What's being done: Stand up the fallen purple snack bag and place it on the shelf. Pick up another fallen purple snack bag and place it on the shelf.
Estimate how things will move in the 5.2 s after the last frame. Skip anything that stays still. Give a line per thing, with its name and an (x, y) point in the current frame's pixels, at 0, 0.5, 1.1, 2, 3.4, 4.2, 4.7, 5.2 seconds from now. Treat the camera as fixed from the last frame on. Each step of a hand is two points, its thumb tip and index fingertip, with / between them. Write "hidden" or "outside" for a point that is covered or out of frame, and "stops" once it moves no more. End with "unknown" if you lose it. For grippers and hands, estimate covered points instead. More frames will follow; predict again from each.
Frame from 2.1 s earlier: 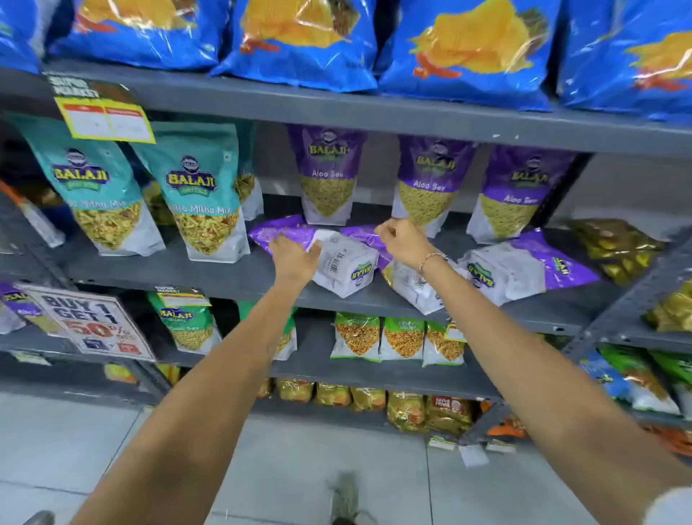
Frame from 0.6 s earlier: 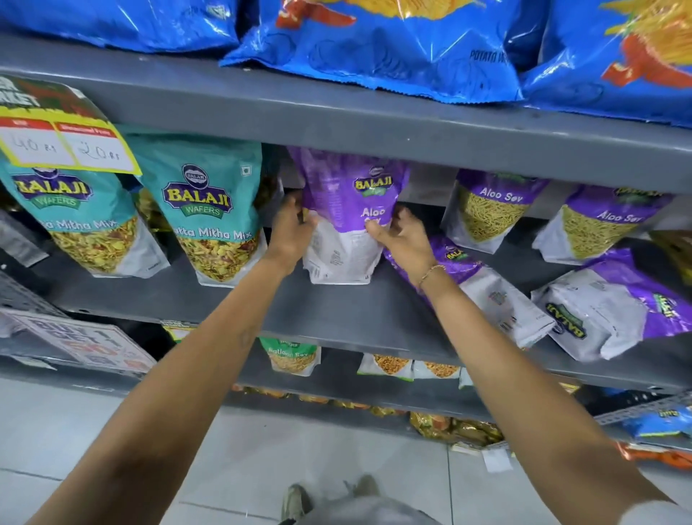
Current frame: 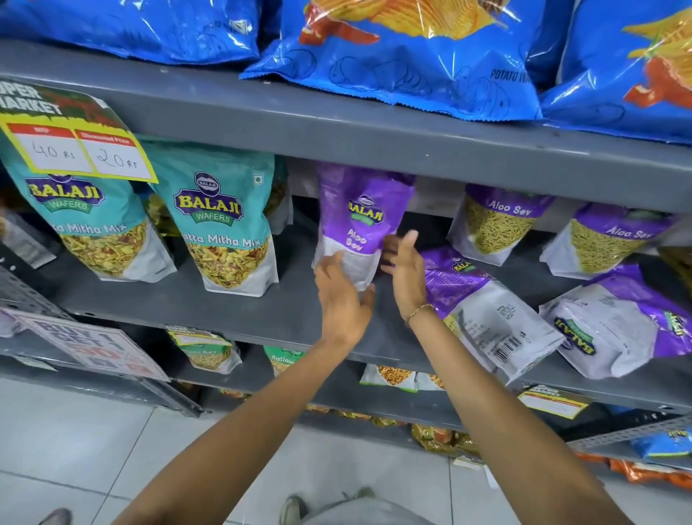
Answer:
purple Aloo Sev snack bag: (359, 222) (346, 219) (346, 217) (335, 229) stops
purple Aloo Sev snack bag: (484, 312) (484, 312) (484, 312) (467, 307) (466, 237) (467, 240) (461, 245) (452, 234)
left hand: (370, 287)/(342, 254) (344, 249)/(310, 231) (331, 252)/(310, 228) (394, 296)/(387, 300) (445, 261)/(425, 242) (491, 307)/(448, 262) (456, 280)/(427, 247) (414, 249)/(405, 237)
right hand: (407, 232)/(374, 239) (367, 254)/(393, 223) (345, 257)/(356, 232) (435, 283)/(433, 266) (483, 273)/(498, 251) (492, 303)/(479, 279) (502, 293)/(490, 275) (469, 269)/(487, 239)

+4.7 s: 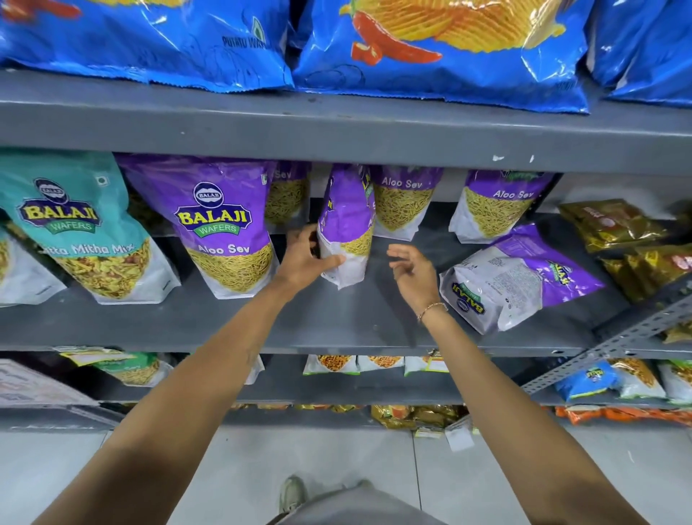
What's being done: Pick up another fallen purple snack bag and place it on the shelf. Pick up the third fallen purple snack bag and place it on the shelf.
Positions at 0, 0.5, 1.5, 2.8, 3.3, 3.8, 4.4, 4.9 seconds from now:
purple Aloo Sev snack bag: (515, 281) (515, 281) (515, 281) (554, 252) (471, 217) (470, 218) (462, 222) (466, 221)
left hand: (349, 259)/(325, 231) (311, 234)/(305, 223) (329, 269)/(305, 262) (499, 288)/(492, 271) (462, 273)/(425, 240) (485, 289)/(457, 270) (461, 273)/(437, 254) (461, 272)/(422, 235)
right hand: (401, 267)/(388, 251) (367, 247)/(386, 216) (348, 277)/(373, 244) (538, 288)/(551, 290) (486, 253)/(497, 235) (490, 249)/(493, 237) (505, 252)/(506, 242) (472, 274)/(473, 238)

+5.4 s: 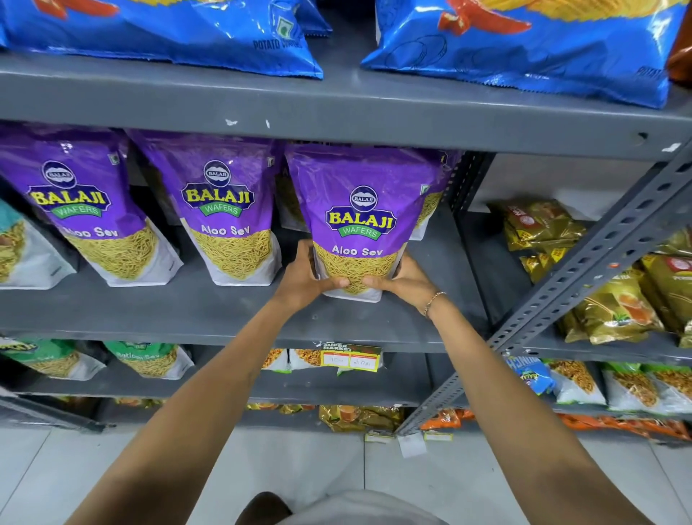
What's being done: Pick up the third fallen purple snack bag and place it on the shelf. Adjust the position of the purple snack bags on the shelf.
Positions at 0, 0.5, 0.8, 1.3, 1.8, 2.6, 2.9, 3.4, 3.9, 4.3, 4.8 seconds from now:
purple Aloo Sev snack bag: (221, 206) (221, 206) (221, 206) (221, 206) (221, 206) (219, 208) (222, 209) (286, 216) (287, 218) (280, 212) (280, 212)
purple Aloo Sev snack bag: (360, 222) (360, 223) (386, 224) (430, 226) (432, 229) stops
left hand: (352, 280)/(322, 246) (349, 290)/(327, 246) (367, 295)/(347, 255) (405, 297)/(384, 260) (401, 297)/(383, 261) (234, 267)/(203, 244) (237, 266)/(217, 239) (284, 279)/(266, 248) (284, 279)/(267, 250) (219, 279)/(211, 268) (112, 264)/(81, 229)
right hand: (362, 281)/(371, 247) (365, 289)/(379, 257) (388, 293)/(398, 261) (422, 290)/(434, 262) (423, 293)/(444, 263) (246, 272)/(271, 241) (247, 271)/(272, 244) (292, 276)/(320, 244) (308, 283)/(328, 249) (291, 295)/(292, 295) (147, 269)/(176, 240)

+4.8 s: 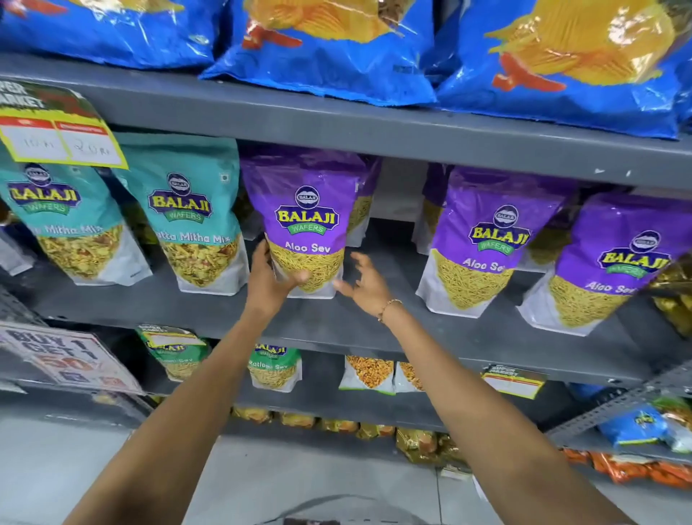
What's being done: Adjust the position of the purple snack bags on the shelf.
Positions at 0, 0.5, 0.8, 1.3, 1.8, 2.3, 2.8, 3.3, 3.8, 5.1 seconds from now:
purple Aloo Sev snack bag: (306, 222) (331, 225) (339, 224) (336, 225) (336, 225) (338, 224) (338, 225) (338, 224) (338, 223) (341, 231)
left hand: (311, 278)/(282, 244) (325, 285)/(297, 254) (333, 284)/(306, 253) (334, 285)/(308, 255) (333, 281)/(306, 253) (333, 282)/(307, 254) (334, 281)/(308, 252) (336, 289)/(310, 254) (335, 287)/(310, 254) (461, 321)/(407, 272)
right hand: (332, 284)/(348, 259) (333, 285)/(352, 263) (339, 288)/(357, 266) (368, 167)/(391, 168) (374, 163)/(377, 155) (377, 172)/(385, 175) (401, 238)/(408, 239) (455, 298)/(486, 279) (454, 306)/(466, 280) (608, 318)/(617, 325)

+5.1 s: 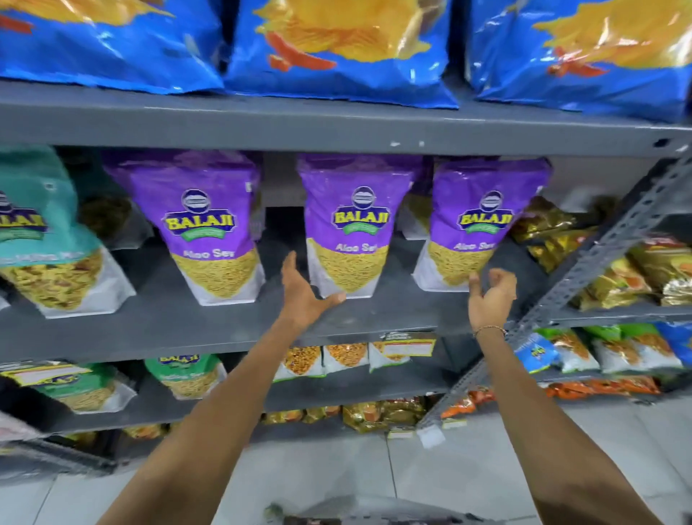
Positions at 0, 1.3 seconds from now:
left hand: (346, 297)/(294, 257) (354, 287)/(318, 267)
right hand: (470, 273)/(482, 277) (452, 281)/(472, 250)

